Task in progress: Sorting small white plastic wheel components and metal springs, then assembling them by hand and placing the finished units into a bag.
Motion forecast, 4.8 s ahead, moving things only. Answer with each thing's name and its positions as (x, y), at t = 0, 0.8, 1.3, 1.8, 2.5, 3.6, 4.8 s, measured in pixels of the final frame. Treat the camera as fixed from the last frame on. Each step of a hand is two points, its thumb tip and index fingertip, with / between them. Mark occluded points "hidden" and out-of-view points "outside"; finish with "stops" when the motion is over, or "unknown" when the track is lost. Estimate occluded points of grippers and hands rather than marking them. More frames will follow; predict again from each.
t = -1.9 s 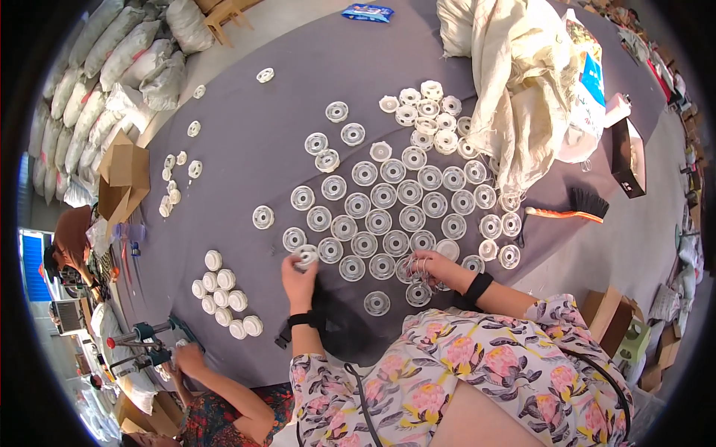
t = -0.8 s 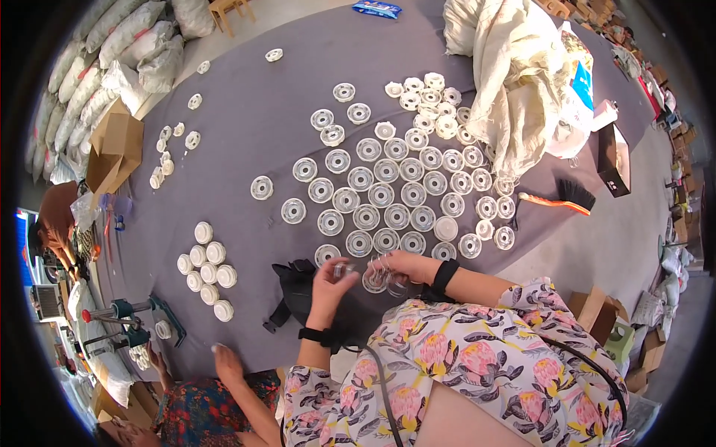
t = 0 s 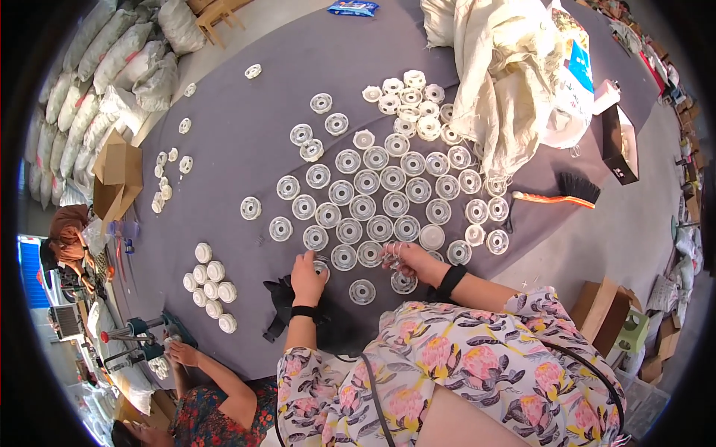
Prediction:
bunch of metal springs: (392, 256) (429, 236) (424, 208) (439, 198) (441, 184) (423, 154) (375, 123)
left hand: (324, 270)/(314, 255) (391, 188)/(388, 169) (432, 204)/(431, 191) (412, 197)/(412, 198) (404, 142)/(395, 137) (397, 140)/(384, 127) (362, 132)/(360, 115)
right hand: (387, 247)/(382, 256) (430, 230)/(420, 238) (427, 202)/(421, 211) (444, 191)/(435, 193) (445, 174)/(436, 175) (429, 146)/(419, 149) (376, 119)/(375, 117)

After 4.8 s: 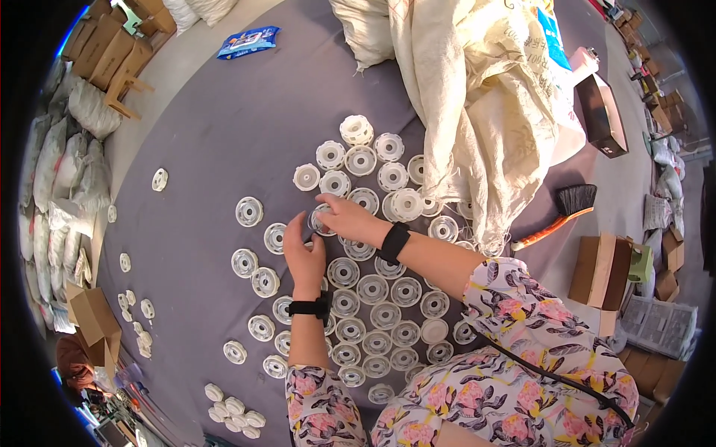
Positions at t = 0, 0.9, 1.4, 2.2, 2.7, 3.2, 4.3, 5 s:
bunch of metal springs: (324, 217) (407, 235) (447, 227) hidden hidden hidden (471, 319) (518, 218)
left hand: (312, 236)/(301, 215) (401, 244)/(395, 221) (358, 205)/(353, 191) (381, 239)/(380, 229) (405, 272)/(403, 264) (423, 316)/(399, 291) (467, 339)/(452, 318) (404, 226)/(394, 210)
right hand: (323, 215)/(320, 205) (410, 225)/(396, 224) (452, 218)/(436, 219) (516, 157)/(495, 161) (464, 125)/(462, 118) (476, 119)/(468, 115) (466, 316)/(463, 305) (531, 212)/(540, 196)

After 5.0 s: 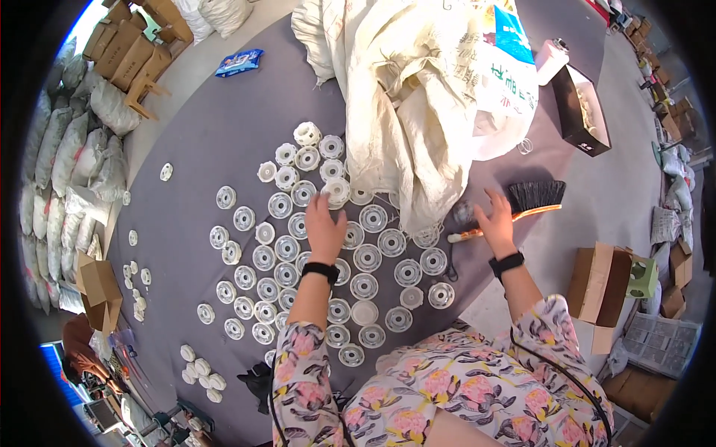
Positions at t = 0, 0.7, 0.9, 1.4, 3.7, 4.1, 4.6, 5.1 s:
bunch of metal springs: (462, 212) (447, 225) stops
cream woven sack: (405, 95) (405, 95) (408, 76) (395, 70) (382, 111) stops
handful of white plastic caps: hidden hidden hidden hidden (387, 153) (385, 166) (384, 183) (342, 265)
left hand: (341, 212)/(332, 197) (244, 239)/(232, 230) (326, 220)/(319, 199) (356, 122)/(364, 118) (393, 188)/(390, 160) (394, 201)/(393, 178) (381, 192)/(376, 172) (359, 294)/(348, 261)
right hand: (478, 207)/(488, 191) (435, 228)/(433, 237) (406, 107)/(415, 91) (416, 68)/(412, 65) (453, 249)/(450, 236) (469, 254)/(461, 265) (439, 219)/(429, 222) (359, 249)/(336, 257)

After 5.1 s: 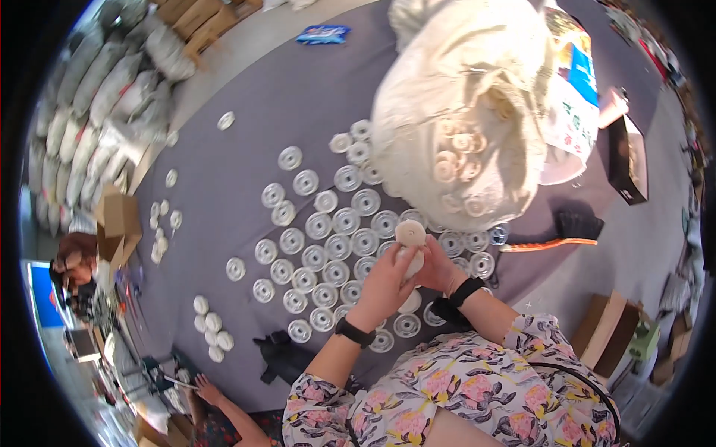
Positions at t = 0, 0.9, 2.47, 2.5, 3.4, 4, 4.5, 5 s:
handful of white plastic caps: (409, 246) (333, 313) (315, 298) (316, 299) (283, 272) stops
handful of white plastic caps: hidden hidden hidden hidden hidden (442, 168) (456, 167) (461, 174)
white plastic wheel cap: hidden (373, 258) (373, 258) (373, 258) (374, 257) (365, 259) (260, 293) (261, 293)
left hand: (413, 279)/(412, 245) (248, 280)/(232, 270) (323, 306)/(318, 283) (323, 309)/(318, 284) (299, 286)/(278, 266) (369, 274)/(366, 247) (271, 300)/(253, 287) (254, 306)/(245, 300)
right hand: (420, 237)/(394, 240) (332, 293)/(325, 302) (318, 260)/(313, 273) (318, 263)/(312, 276) (392, 251)/(389, 246) (449, 202)/(449, 193) (450, 184)/(452, 159) (458, 187)/(462, 169)

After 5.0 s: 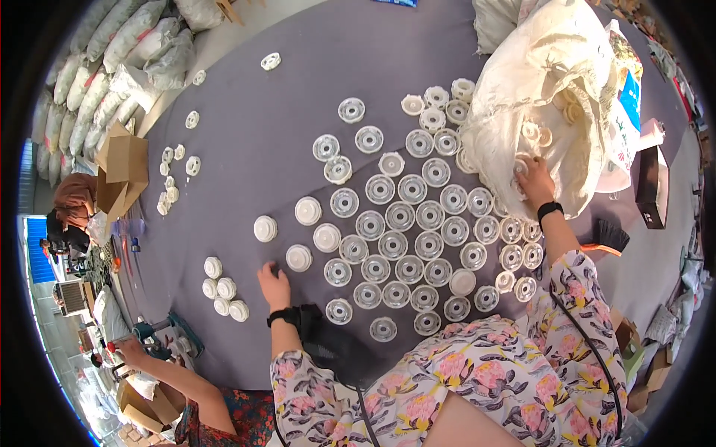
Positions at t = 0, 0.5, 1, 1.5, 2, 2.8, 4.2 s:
handful of white plastic caps: (525, 163) (541, 161) (471, 221) (408, 278) (412, 250) (406, 259) (393, 262)
white plastic wheel cap: hidden hidden hidden (385, 259) (339, 171) (272, 223) (273, 222)
white plastic wheel base: (338, 169) (338, 169) (338, 169) (338, 169) (338, 169) (274, 225) (272, 224)
left hand: (280, 270)/(270, 262) (271, 259)/(276, 256) (350, 262)/(346, 244) (385, 267)/(384, 249) (346, 177)/(334, 159) (278, 227)/(264, 215) (325, 159)/(312, 141)
right hand: (519, 175)/(524, 159) (535, 163)/(540, 160) (488, 214)/(469, 207) (406, 257)/(390, 265) (415, 231)/(395, 239) (407, 241)/(390, 249) (390, 236)/(376, 252)

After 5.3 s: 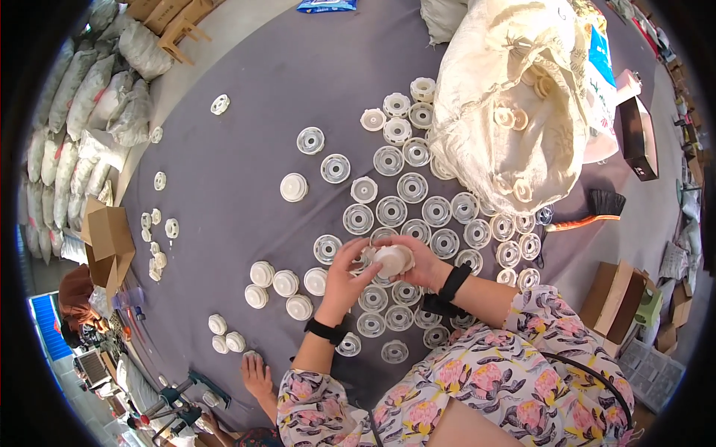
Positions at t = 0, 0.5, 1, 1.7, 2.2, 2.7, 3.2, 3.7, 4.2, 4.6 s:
white plastic wheel base: (348, 344) (348, 344) (348, 344) (348, 344) (348, 344) (348, 344) (348, 344) (320, 321) (287, 325) (292, 323)
handful of white plastic caps: (390, 260) (389, 285) (389, 279) (399, 290) (402, 288) (384, 306) (356, 334) (318, 321) (286, 325) (282, 324)
white plastic wheel cap: (365, 259) (327, 251) (290, 294) (286, 292) (286, 292) (286, 292) (286, 292) (286, 292) hidden hidden
white plastic wheel cap: hidden hidden hidden (347, 295) (333, 298) (291, 325) stops
left hand: (377, 268)/(367, 239) (334, 256)/(318, 239) (318, 291)/(296, 274) (349, 288)/(334, 275) (336, 299)/(321, 286) (388, 320)/(372, 296) (359, 342)/(343, 326) (326, 330)/(309, 320) (293, 332)/(277, 322) (289, 328)/(272, 323)
right hand: (391, 237)/(375, 245) (388, 265)/(372, 266) (392, 257)/(381, 262) (392, 272)/(385, 278) (395, 270)/(387, 275) (380, 280)/(365, 297) (365, 326)/(360, 320) (487, 188)/(477, 186) (504, 135)/(504, 112) (511, 129)/(514, 113)

